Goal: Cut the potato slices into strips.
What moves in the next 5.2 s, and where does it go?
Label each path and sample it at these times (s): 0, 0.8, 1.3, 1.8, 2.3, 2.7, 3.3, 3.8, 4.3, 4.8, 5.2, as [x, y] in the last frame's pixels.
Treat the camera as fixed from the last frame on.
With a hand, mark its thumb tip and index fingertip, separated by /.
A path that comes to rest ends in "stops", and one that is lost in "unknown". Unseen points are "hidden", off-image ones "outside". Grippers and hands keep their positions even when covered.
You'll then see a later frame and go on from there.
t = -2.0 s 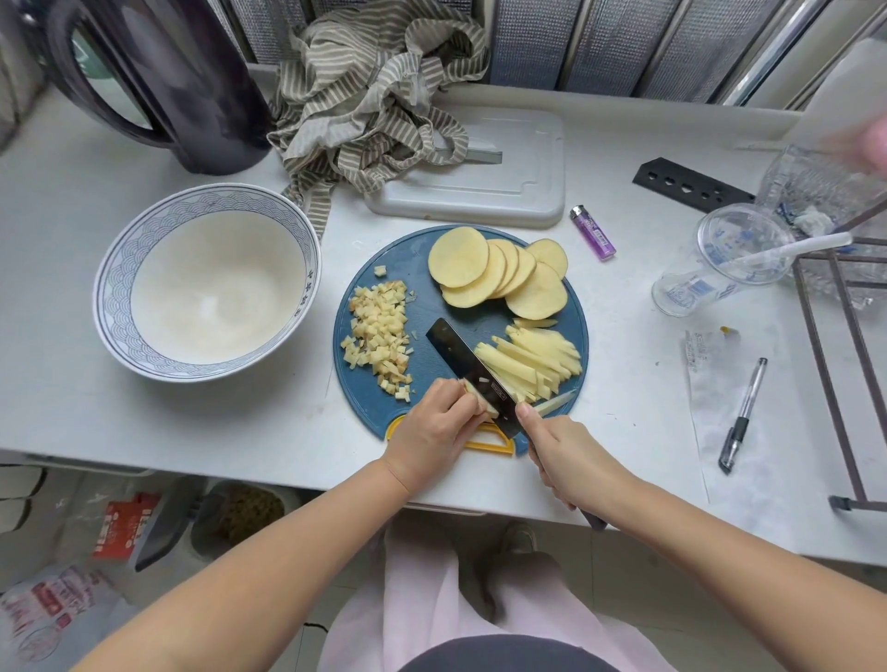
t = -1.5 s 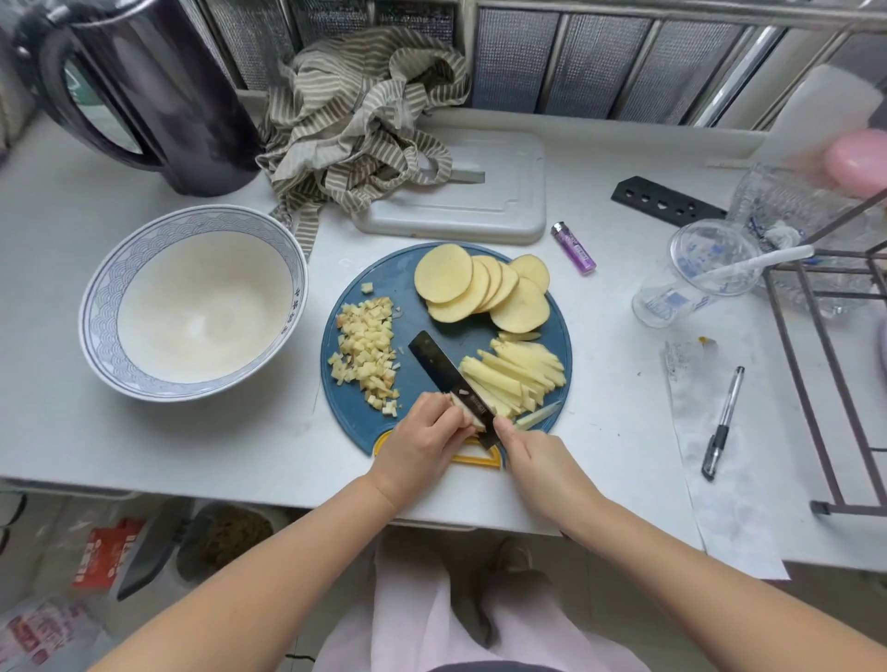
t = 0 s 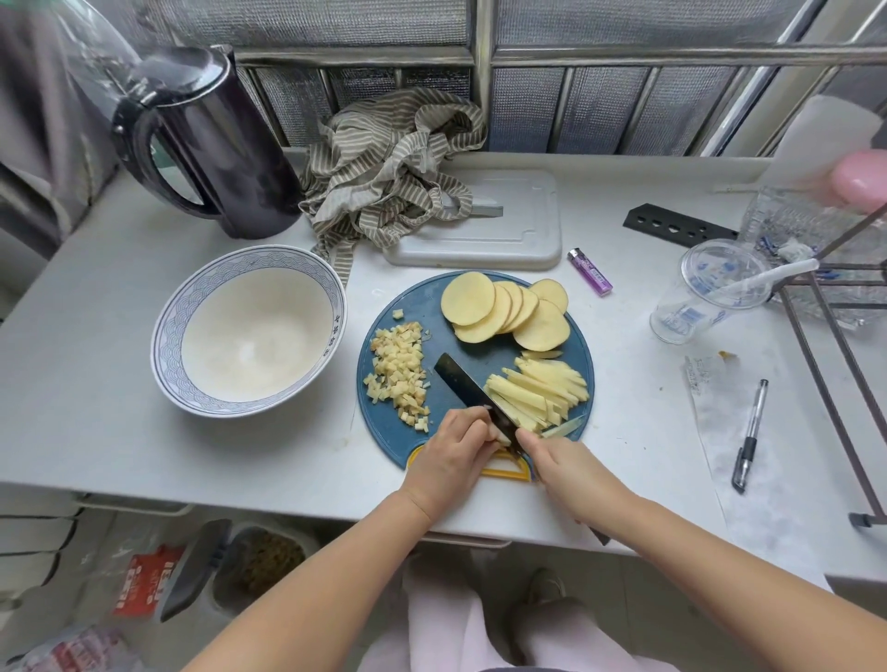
black kitchen knife: [509, 430] [513, 422] [519, 420] [506, 406] [533, 395] [531, 421] [528, 433] [529, 437] [523, 440] [520, 437] [517, 427]
right hand: [521, 426]/[540, 479] [524, 410]/[550, 458] [527, 415]/[551, 464] [516, 398]/[532, 448] [541, 381]/[564, 434] [539, 411]/[566, 462] [534, 416]/[567, 468] [532, 417]/[569, 468] [531, 427]/[561, 480] [532, 423]/[564, 471] [520, 415]/[561, 459]

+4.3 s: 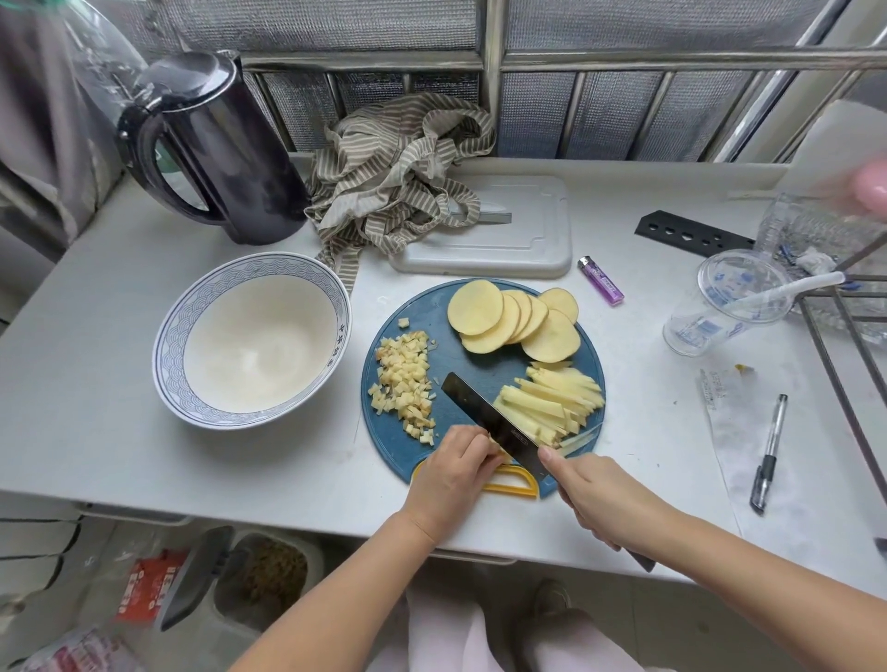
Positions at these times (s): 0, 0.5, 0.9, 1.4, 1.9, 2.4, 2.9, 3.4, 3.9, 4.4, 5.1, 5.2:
black kitchen knife: [532, 457] [530, 454] [526, 443] [528, 460] [536, 455] [530, 457] [524, 459] [513, 453] [537, 468] [570, 420] [580, 425] [583, 418]
pile of potato strips: [553, 402] [553, 402] [553, 402] [553, 402] [553, 402] [553, 402] [553, 402] [553, 402] [553, 402] [553, 402] [567, 412] [568, 414]
left hand: [500, 451]/[489, 449] [499, 449]/[488, 450] [502, 450]/[489, 448] [499, 451]/[490, 442] [494, 449]/[483, 447] [493, 449]/[485, 447] [494, 449]/[487, 446] [493, 448]/[484, 446] [498, 449]/[488, 446] [487, 395]/[481, 387] [570, 434]/[585, 399] [574, 427]/[588, 396]
right hand: [541, 444]/[572, 499] [541, 439]/[575, 490] [529, 431]/[572, 478] [536, 460]/[558, 510] [544, 438]/[580, 492] [538, 442]/[573, 495] [535, 443]/[567, 493] [527, 444]/[552, 494] [552, 454]/[573, 509] [574, 419]/[615, 464] [589, 430]/[615, 430] [590, 423]/[617, 423]

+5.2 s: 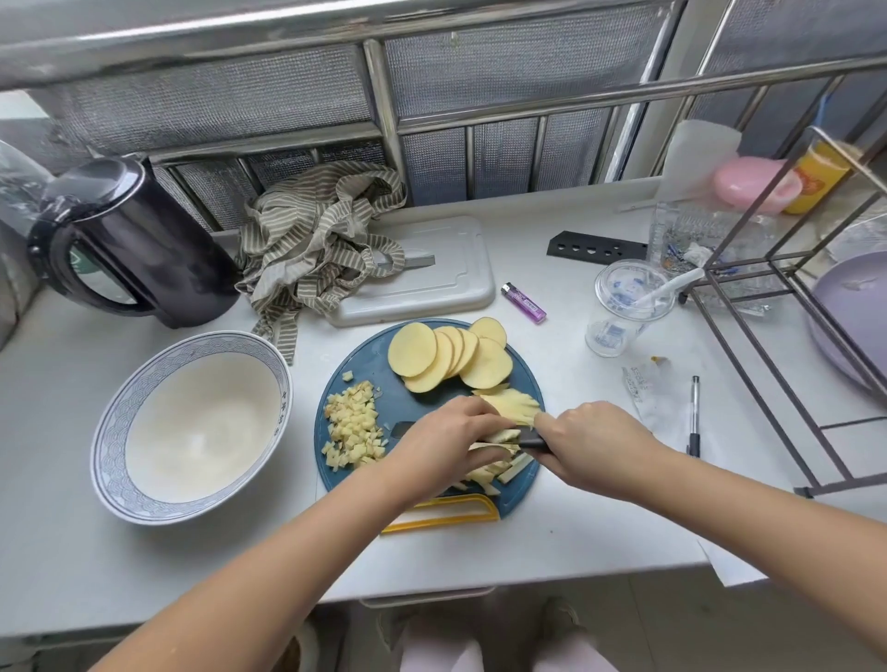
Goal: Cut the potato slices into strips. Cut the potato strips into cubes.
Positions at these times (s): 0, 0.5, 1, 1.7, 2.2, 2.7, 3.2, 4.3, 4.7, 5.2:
black kitchen knife: [518, 436] [560, 402] [553, 410] [581, 389] [604, 410] [624, 415] [633, 416] [612, 413] [603, 422] [610, 420]
pile of potato strips: [506, 435] [492, 440] [492, 440] [496, 437] [490, 431] [490, 432] [490, 434] [495, 434] [488, 432] [484, 431]
left hand: [510, 447]/[519, 415] [476, 409]/[481, 401] [485, 432]/[468, 401] [464, 441]/[469, 431] [527, 508]/[518, 484] [524, 451]/[516, 444] [522, 450]/[528, 441] [456, 431]/[464, 455] [499, 484]/[432, 417] [487, 475]/[411, 415]
right hand: [524, 440]/[549, 435] [581, 419]/[618, 433] [576, 417]/[606, 422] [608, 403]/[641, 414] [630, 426]/[676, 448] [648, 436]/[694, 465] [657, 440]/[701, 470] [634, 437]/[684, 464] [627, 445]/[676, 471] [634, 444]/[682, 470]

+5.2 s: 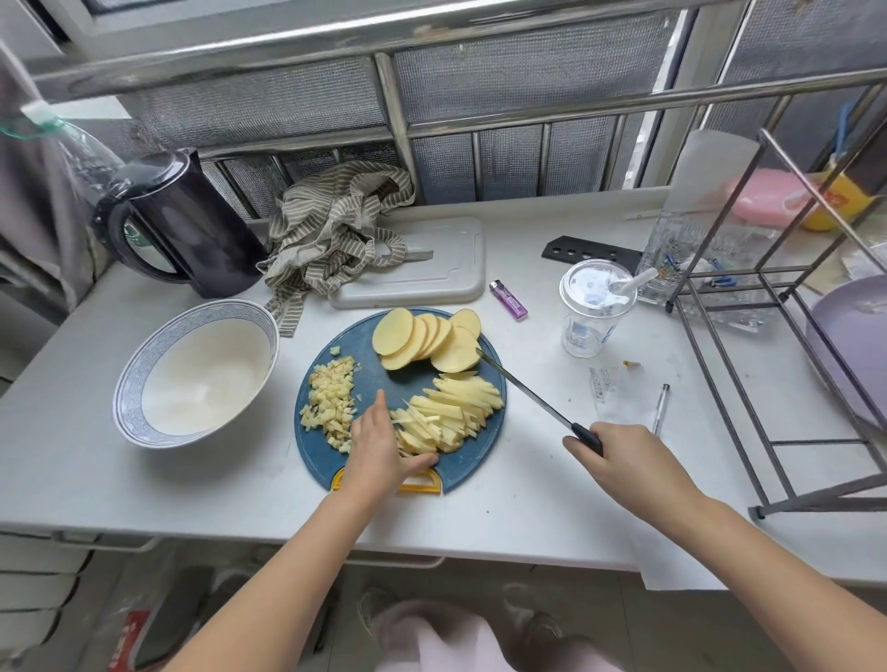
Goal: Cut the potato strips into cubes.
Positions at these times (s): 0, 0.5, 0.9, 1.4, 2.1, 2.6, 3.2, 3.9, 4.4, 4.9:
black kitchen knife: [549, 409] [547, 410] [544, 404] [553, 392] [531, 395] [512, 417] [500, 435] [483, 426] [480, 423] [465, 435]
fanned round potato slices: [427, 338] [427, 338] [427, 338] [426, 337] [404, 330] [381, 326] stops
left hand: [437, 451]/[377, 388] [423, 427]/[421, 404] [426, 420]/[437, 414] [471, 359]/[471, 325] [453, 348]/[462, 328] [448, 339]/[444, 338] [474, 368]/[488, 374] [473, 373]/[485, 374] [478, 389]/[482, 376] [471, 359]/[475, 375]
right hand: [570, 435]/[610, 464] [569, 436]/[610, 466] [563, 431]/[602, 459] [567, 419]/[602, 451] [536, 421]/[557, 456] [506, 445]/[510, 485] [492, 453]/[490, 492] [469, 441]/[465, 478] [467, 438]/[457, 475] [450, 437]/[439, 474]

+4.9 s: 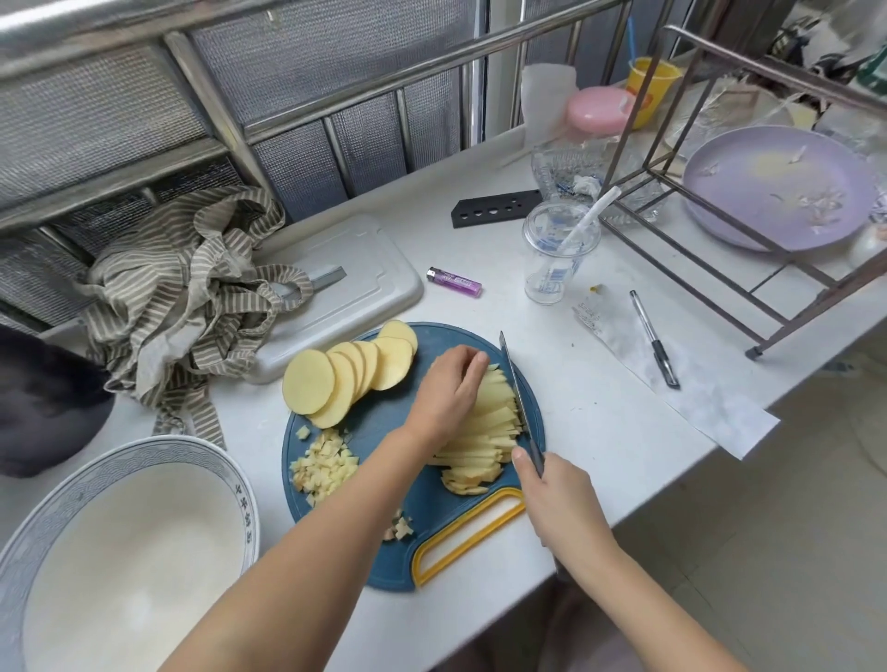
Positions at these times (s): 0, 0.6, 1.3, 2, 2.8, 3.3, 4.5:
black kitchen knife: [528, 430] [518, 417] [511, 418] [506, 420] [507, 424] [508, 413] [512, 420]
left hand: [486, 352]/[485, 368] [502, 421]/[480, 375] [492, 416]/[483, 387] [491, 397]/[478, 377] [492, 395]/[480, 385] [491, 393]/[481, 383] [485, 390]/[479, 384]
right hand: [516, 441]/[527, 485] [526, 433]/[521, 486] [521, 442]/[522, 493] [515, 443]/[516, 494] [502, 439]/[511, 474] [519, 427]/[516, 482] [531, 444]/[537, 505]

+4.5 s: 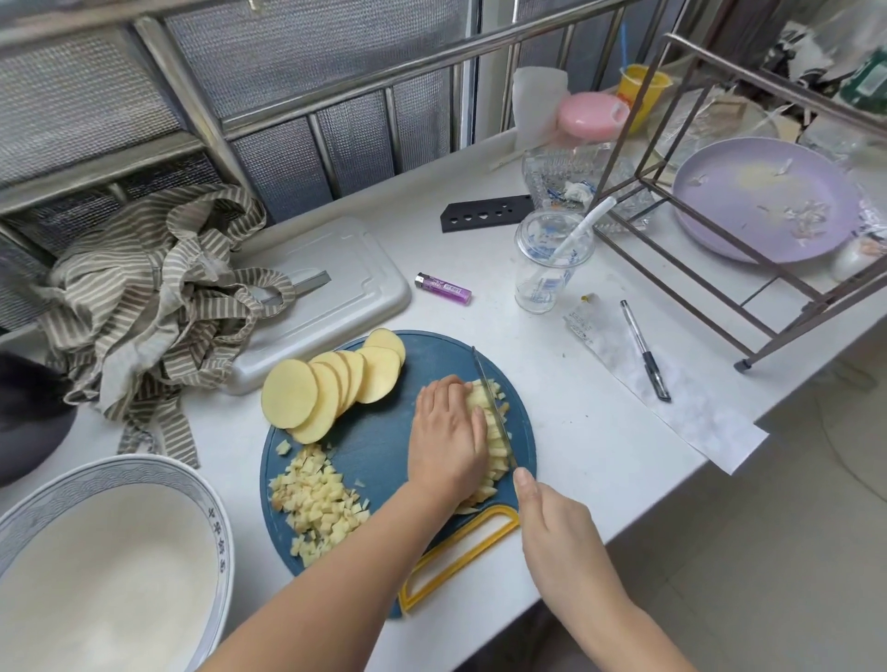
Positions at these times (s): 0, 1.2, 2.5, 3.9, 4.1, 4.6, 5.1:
black kitchen knife: [504, 438] [496, 447] [509, 440] [532, 465] [531, 468] [532, 469] [534, 460]
pile of potato strips: [484, 442] [484, 443] [484, 447] [475, 441] [475, 440] [475, 428] [474, 427]
left hand: [475, 404]/[468, 396] [474, 402]/[466, 401] [474, 401]/[464, 400] [485, 493]/[488, 387] [486, 489]/[487, 385] [487, 477]/[475, 373] [485, 475]/[473, 373]
right hand: [524, 464]/[530, 528] [506, 460]/[498, 511] [519, 428]/[528, 487] [547, 467]/[559, 527] [548, 472]/[558, 534] [549, 490]/[561, 559] [557, 486]/[565, 551]

